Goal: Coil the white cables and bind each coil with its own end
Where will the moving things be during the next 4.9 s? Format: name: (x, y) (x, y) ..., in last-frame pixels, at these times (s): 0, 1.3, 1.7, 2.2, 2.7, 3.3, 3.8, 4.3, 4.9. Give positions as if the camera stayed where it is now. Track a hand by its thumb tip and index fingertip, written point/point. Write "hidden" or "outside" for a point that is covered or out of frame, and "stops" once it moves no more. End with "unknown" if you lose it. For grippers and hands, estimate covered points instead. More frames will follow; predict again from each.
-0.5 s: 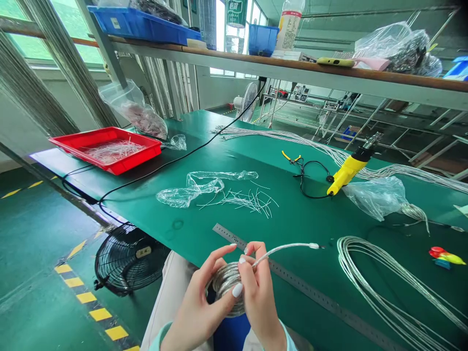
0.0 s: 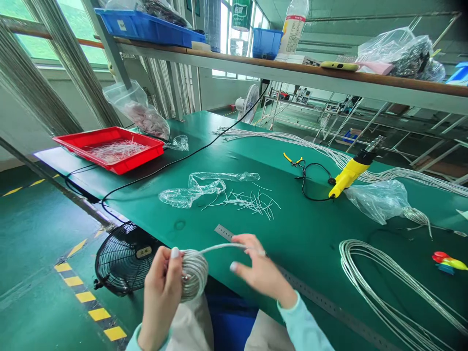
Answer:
small coiled white cable: (190, 275) (197, 289) (210, 313) (228, 317) (240, 332) (241, 335) (242, 335) (240, 328) (236, 321)
white twist tie: hidden (220, 306) (214, 315) (219, 280) (239, 283) (245, 302) (249, 311) (247, 299) (242, 294)
left hand: (178, 248)/(177, 269) (195, 257)/(191, 276) (208, 277)/(216, 282) (221, 281)/(233, 286) (240, 291)/(248, 302) (254, 318)/(249, 314) (254, 331)/(247, 313) (247, 305)/(244, 288) (244, 303)/(245, 291)
right hand: (234, 262)/(234, 240) (246, 314)/(233, 323) (233, 331)/(219, 335) (227, 341)/(222, 344) (252, 332)/(245, 323) (250, 300)/(241, 307) (259, 304)/(247, 314) (267, 302)/(257, 271) (253, 299)/(254, 290)

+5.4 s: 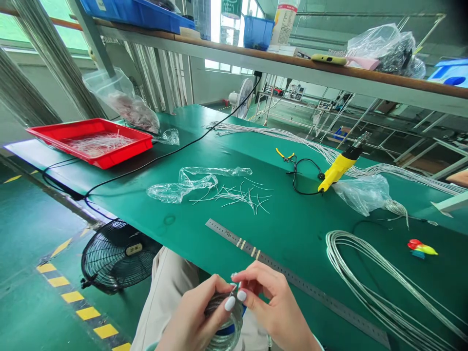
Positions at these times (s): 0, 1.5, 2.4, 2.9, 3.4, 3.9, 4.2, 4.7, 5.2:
small coiled white cable: (224, 323) (216, 292) (217, 294) (215, 290) (212, 321) (200, 343) outside (212, 308) (207, 291)
white twist tie: (235, 289) (229, 289) (226, 287) hidden hidden hidden hidden (225, 294) (225, 293)
left hand: (233, 296)/(229, 305) (232, 301)/(229, 297) (230, 301)/(226, 302) (232, 300)/(231, 299) (222, 317)/(221, 301) outside/(219, 324) outside (228, 294)/(217, 303) (225, 296)/(219, 312)
right hand: (236, 288)/(230, 287) (231, 292)/(228, 299) (235, 283)/(230, 295) (234, 286)/(234, 298) (238, 290)/(229, 306) (230, 324)/(227, 331) outside (227, 295)/(229, 300) (236, 292)/(228, 304)

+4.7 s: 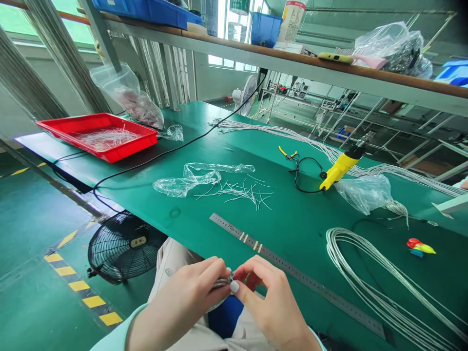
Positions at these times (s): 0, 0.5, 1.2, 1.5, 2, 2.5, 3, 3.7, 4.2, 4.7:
small coiled white cable: (218, 292) (213, 278) (215, 291) (222, 286) (212, 326) (226, 282) (221, 325) (226, 293) (219, 325) (229, 297)
left hand: (233, 279)/(223, 288) (229, 283)/(224, 297) (230, 289)/(218, 282) (234, 285)/(224, 291) outside/(224, 325) (238, 287)/(226, 298) outside/(232, 329) (235, 294)/(228, 293) (240, 332)/(235, 311) (237, 299)/(229, 301)
right hand: (232, 281)/(233, 286) (240, 279)/(233, 289) (239, 276)/(238, 270) (237, 274)/(235, 284) (241, 325)/(231, 330) (236, 282)/(236, 286) (248, 320)/(238, 329) (240, 277)/(238, 287) (245, 299)/(240, 308) (245, 288)/(243, 301)

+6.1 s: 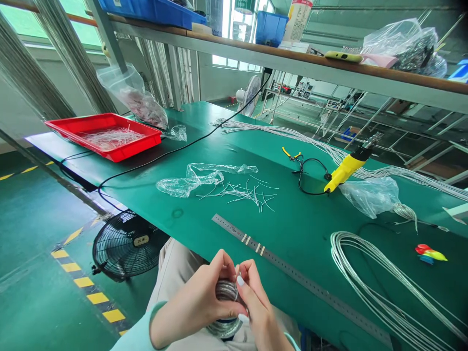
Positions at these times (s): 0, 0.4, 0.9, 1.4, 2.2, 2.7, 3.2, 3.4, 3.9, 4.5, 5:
small coiled white cable: (224, 306) (217, 297) (200, 257) (214, 211) (222, 210) (221, 206) stops
left hand: (247, 310)/(232, 282) (238, 278)/(224, 266) (220, 233)/(225, 237) (229, 198)/(234, 198) (214, 198)/(217, 201) (213, 203)/(215, 204) (203, 212)/(212, 210) (213, 214)/(223, 213) (212, 211)/(224, 213) (216, 214)/(226, 212) (216, 215)/(225, 212)
right hand: (239, 275)/(239, 281) (238, 291)/(229, 275) (262, 262)/(252, 270) (268, 241)/(260, 238) (221, 224)/(237, 211) (223, 199)/(222, 206) (222, 199)/(224, 208) (222, 199)/(225, 208) (243, 234)/(241, 230) (234, 225)/(232, 225) (233, 226)/(232, 226)

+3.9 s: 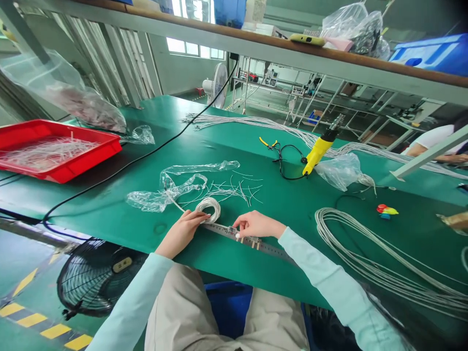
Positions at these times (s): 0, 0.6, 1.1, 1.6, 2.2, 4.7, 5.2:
small coiled white cable: (208, 211) (208, 209) (208, 210) (209, 190) (221, 176) hidden hidden
clear plastic wrap strip: (172, 189) (172, 189) (172, 189) (169, 191) (215, 211) hidden (142, 148)
left hand: (200, 219)/(212, 217) (205, 221)/(214, 216) (204, 222)/(214, 216) (208, 195)/(201, 202) (210, 200)/(212, 186) unknown
right hand: (236, 235)/(234, 231) (225, 227)/(223, 228) (225, 228)/(224, 229) (236, 198)/(240, 196) (234, 180)/(231, 174) unknown

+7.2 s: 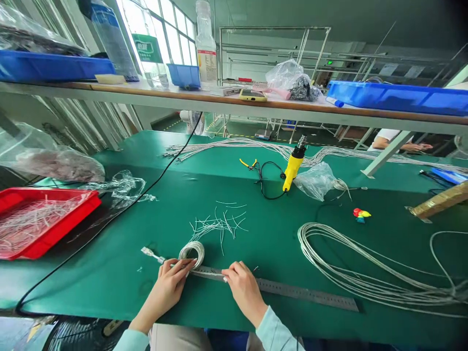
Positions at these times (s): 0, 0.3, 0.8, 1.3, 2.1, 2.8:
right hand: (228, 277)/(222, 275) (213, 282)/(213, 278) (210, 274)/(211, 277) (200, 268)/(201, 272) (205, 273)/(203, 272) (231, 275)/(235, 275)

